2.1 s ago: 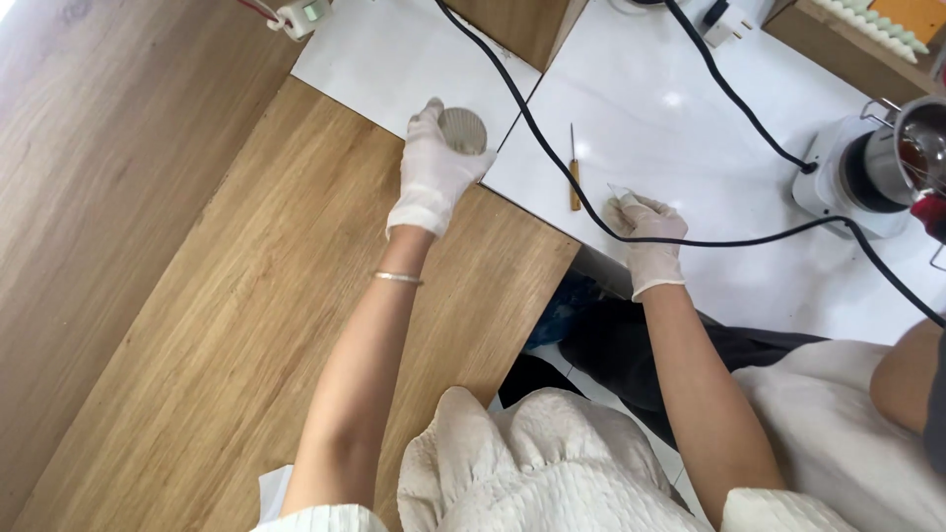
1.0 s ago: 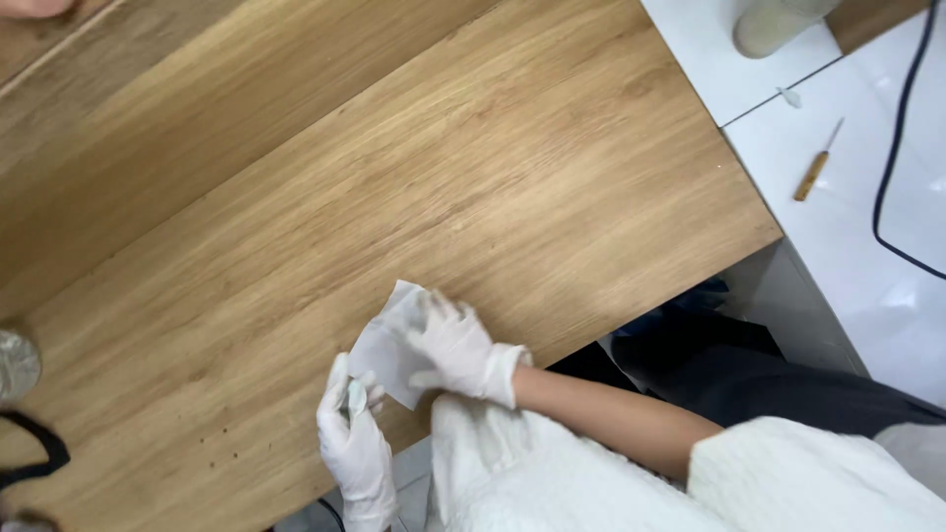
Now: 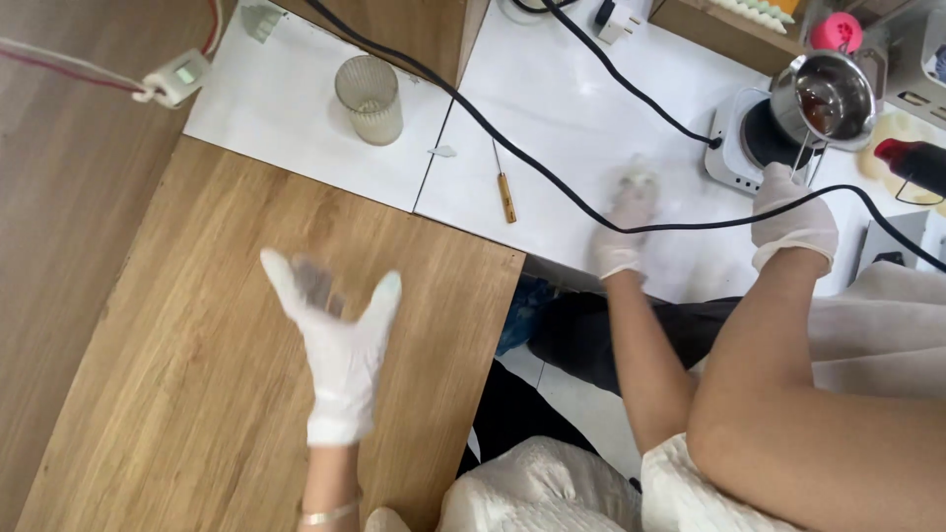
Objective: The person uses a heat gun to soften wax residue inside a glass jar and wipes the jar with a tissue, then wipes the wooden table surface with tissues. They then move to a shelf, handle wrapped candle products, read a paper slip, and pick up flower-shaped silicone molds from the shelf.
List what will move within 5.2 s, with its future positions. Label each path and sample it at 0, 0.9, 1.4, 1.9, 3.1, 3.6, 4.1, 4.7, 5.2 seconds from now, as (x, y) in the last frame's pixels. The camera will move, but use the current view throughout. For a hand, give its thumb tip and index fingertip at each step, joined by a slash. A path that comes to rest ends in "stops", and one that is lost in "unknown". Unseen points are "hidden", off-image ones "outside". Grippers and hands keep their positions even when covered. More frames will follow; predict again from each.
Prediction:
ribbed glass jar: (370, 100) (370, 100) (339, 109) (412, 313) (428, 480) (419, 478) (402, 500) (389, 504) (352, 359)
white tissue: (639, 171) (522, 198) (428, 219) (441, 228) (440, 236) (469, 258) (402, 272) (379, 341) (342, 278)
wooden-handled awl: (503, 185) (348, 256) (293, 292) stops
left hand: (393, 282)/(260, 251) (372, 266)/(349, 282) (393, 128)/(269, 75) (449, 324)/(385, 290) (468, 490)/(405, 449) (460, 485)/(394, 446) (441, 498)/(372, 467) (427, 506)/(355, 481) (370, 370)/(336, 327)
right hand: (654, 187)/(641, 181) (535, 154)/(541, 134) (454, 205)/(456, 180) (477, 227)/(456, 197) (464, 258)/(435, 229) (500, 272)/(477, 249) (443, 272)/(405, 256) (424, 318)/(375, 333) (400, 277)/(345, 289)

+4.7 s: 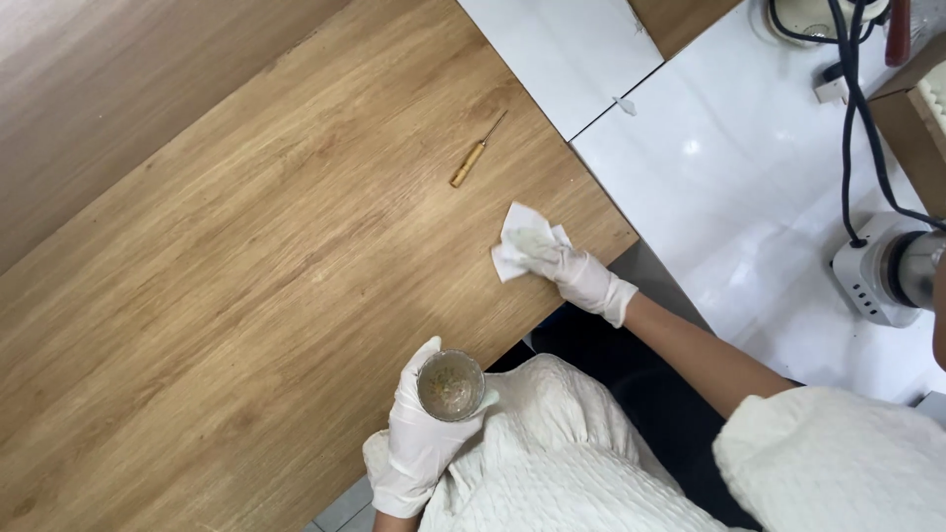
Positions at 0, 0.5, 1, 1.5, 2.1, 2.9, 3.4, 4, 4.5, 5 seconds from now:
ribbed glass jar: (451, 387) (491, 245) (419, 256) (441, 380) (499, 465) (524, 439) (532, 359) (495, 391) (481, 420) (467, 452)
white tissue: (525, 242) (519, 174) (511, 217) (509, 256) (525, 281) (525, 207) (518, 405) (499, 302) (459, 466) (428, 496)
left hand: (493, 404)/(436, 349) (522, 254)/(493, 210) (464, 278)/(428, 222) (480, 405)/(436, 352) (523, 521)/(493, 435) (565, 468)/(503, 422) (559, 375)/(514, 358) (523, 404)/(476, 388) (439, 412)/(459, 390) (487, 495)/(448, 451)
right hand: (550, 255)/(506, 241) (546, 209)/(501, 191) (540, 240)/(500, 228) (552, 276)/(498, 268) (544, 305)/(525, 283) (525, 229)/(520, 202) (543, 401)/(526, 387) (526, 326)/(504, 316) (471, 452)/(439, 440) (474, 499)/(424, 515)

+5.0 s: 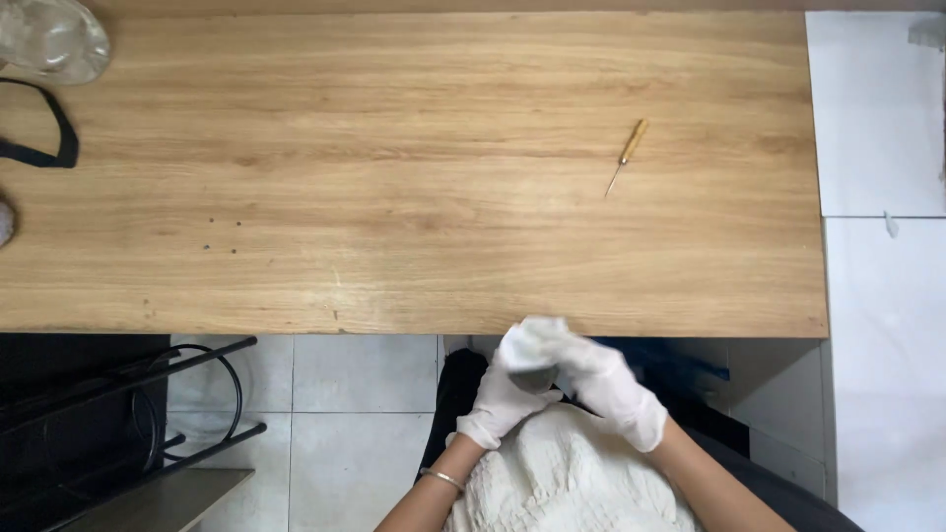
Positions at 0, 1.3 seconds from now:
ribbed glass jar: (532, 375) (619, 231)
white tissue: (529, 343) (682, 215)
left hand: (555, 395)/(532, 350) (638, 268)/(623, 191)
right hand: (561, 373)/(520, 351) (667, 248)/(676, 220)

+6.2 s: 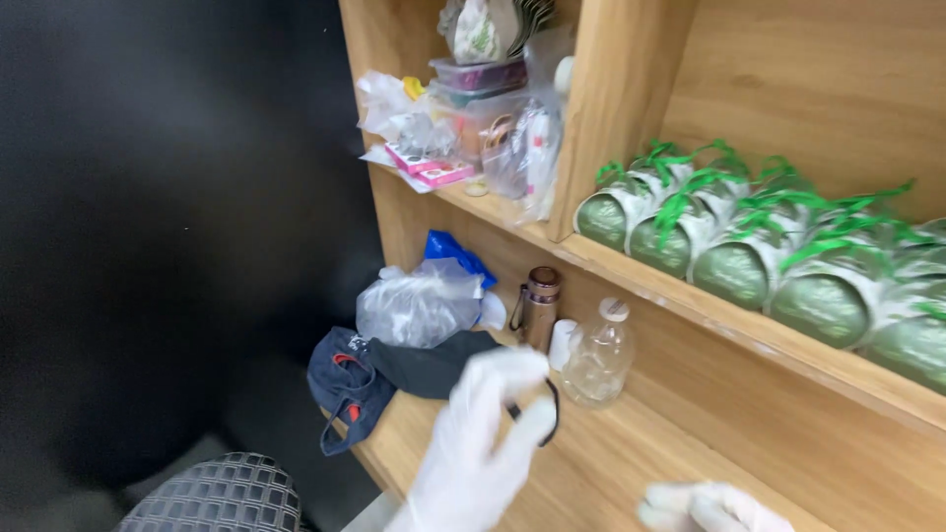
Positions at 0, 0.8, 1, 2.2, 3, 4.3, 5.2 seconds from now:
stack of petal-shaped gift box blanks: (491, 30) (475, 49) (481, 54) outside outside outside outside
left hand: (547, 411)/(535, 371) (502, 134)/(476, 99) (511, 141)/(474, 92) unknown
right hand: (701, 495)/(677, 498) (472, 94)/(536, 5) (480, 92)/(507, 75) outside outside outside unknown

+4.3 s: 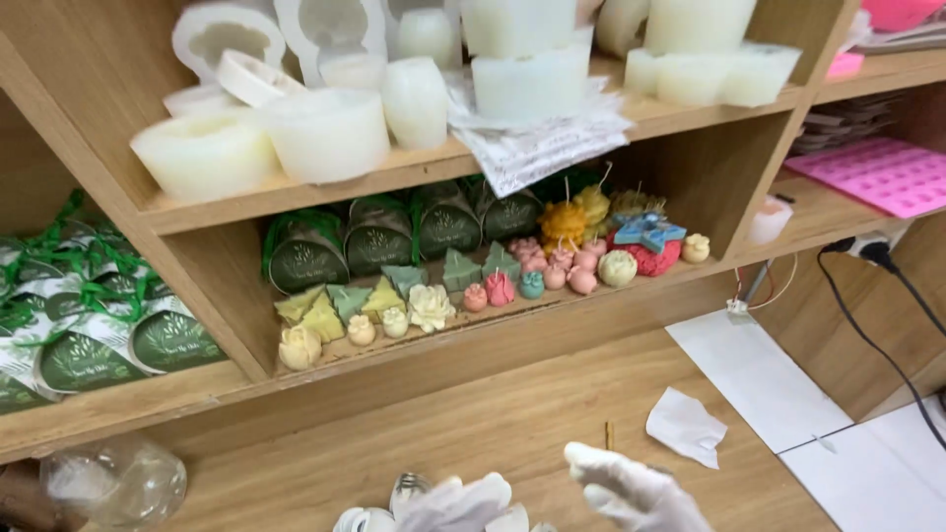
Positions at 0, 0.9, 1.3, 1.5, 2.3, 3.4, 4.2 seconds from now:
left hand: (478, 526)/(478, 483) (557, 110)/(550, 104) (545, 117)/(551, 93) (541, 99)/(545, 84) (550, 64)/(536, 29) unknown
right hand: (595, 495)/(579, 461) (573, 63)/(593, 1) (559, 97)/(521, 5) (550, 69)/(528, 4) (544, 76)/outside (604, 126)/(631, 26) outside

